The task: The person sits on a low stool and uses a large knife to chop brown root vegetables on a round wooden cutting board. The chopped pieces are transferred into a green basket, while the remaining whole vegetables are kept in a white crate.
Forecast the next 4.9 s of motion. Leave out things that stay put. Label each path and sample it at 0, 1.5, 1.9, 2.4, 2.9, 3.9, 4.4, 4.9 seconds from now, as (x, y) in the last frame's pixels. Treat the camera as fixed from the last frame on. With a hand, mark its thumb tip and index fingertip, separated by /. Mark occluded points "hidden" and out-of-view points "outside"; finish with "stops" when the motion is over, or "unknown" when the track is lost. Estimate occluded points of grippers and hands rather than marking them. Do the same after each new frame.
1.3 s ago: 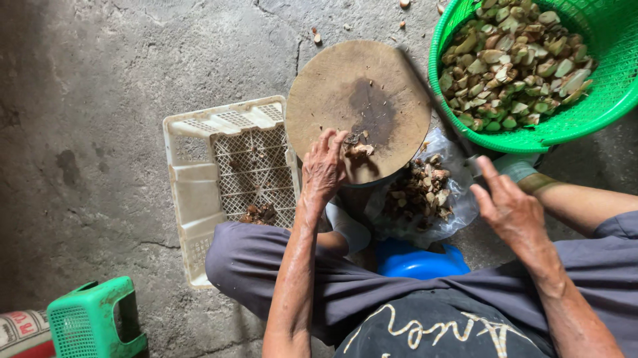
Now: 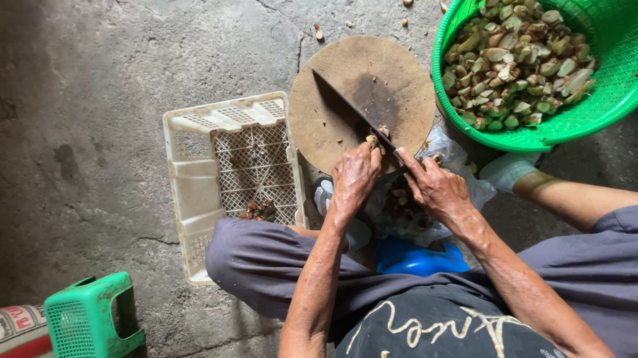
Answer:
large dark-bladed knife: (361, 117) (348, 84) (348, 90) (354, 88) (359, 114) (509, 79) (402, 95) (367, 98)
dark knobbly root piece: (375, 140) (372, 137) (366, 144) (366, 147) (369, 147) (354, 142) hidden hidden
left hand: (373, 150)/(367, 156) (361, 143)/(360, 147) (355, 151)/(352, 158) (356, 161)/(352, 171) (358, 164)/(355, 169) (348, 156)/(349, 171) (420, 196)/(401, 200) (194, 226)/(205, 224)
right hand: (406, 178)/(399, 147) (408, 169)/(408, 138) (408, 176)/(408, 144) (406, 172)/(407, 137) (401, 179)/(399, 145) (508, 158)/(531, 125) (445, 174)/(452, 140) (411, 155)/(413, 129)

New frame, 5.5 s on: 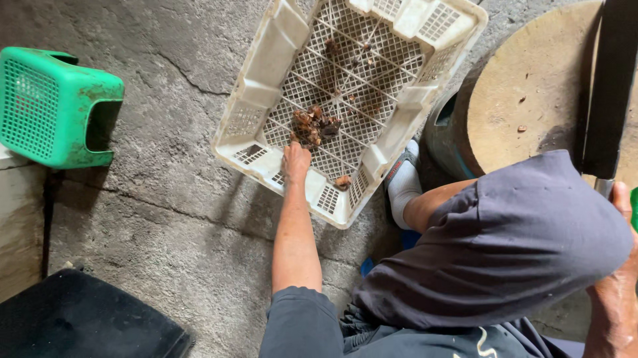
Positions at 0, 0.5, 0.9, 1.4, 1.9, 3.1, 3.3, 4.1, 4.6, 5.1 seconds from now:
large dark-bladed knife: (610, 109) (597, 126) (604, 111) (633, 125) (627, 144) outside outside (597, 136) outside (584, 156)
small brown root piece: (343, 182) (343, 182) (348, 167) (500, 232) (593, 191) (612, 183) (602, 183) (565, 182) (593, 207) (588, 200)
left hand: (303, 151)/(297, 147) (333, 178)/(331, 173) (347, 165)/(348, 161) (471, 228)/(480, 180) (574, 187)/(578, 169) (572, 180)/(607, 152) (589, 174)/(615, 158) (542, 175)/(538, 160) (567, 196)/(562, 190) (555, 201)/(562, 178)
right hand: (620, 198)/(593, 189) (585, 195)/(584, 186) (582, 205)/(610, 188) (576, 224)/(615, 206) (572, 234)/(617, 209) (635, 298)/outside outside (561, 249)/(601, 221) (590, 273)/outside (550, 249)/(585, 222)

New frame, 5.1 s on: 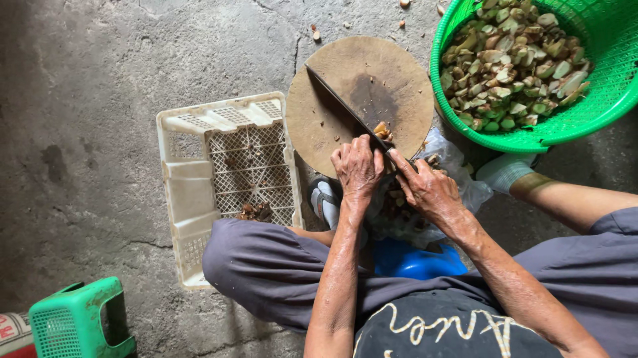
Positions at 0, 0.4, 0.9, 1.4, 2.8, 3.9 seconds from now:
large dark-bladed knife: (357, 119) (464, 83) (365, 105) (372, 85) (420, 95) (420, 107)
left hand: (378, 151)/(366, 136) (376, 150)/(369, 143) (348, 177)/(345, 171) (203, 221)/(204, 217) (265, 223)/(263, 227) (263, 215)/(252, 214)
right hand: (399, 180)/(393, 151) (475, 159)/(492, 126) (417, 170)/(416, 140) (420, 149)/(421, 123) (458, 153)/(470, 162) (446, 147)/(458, 169)

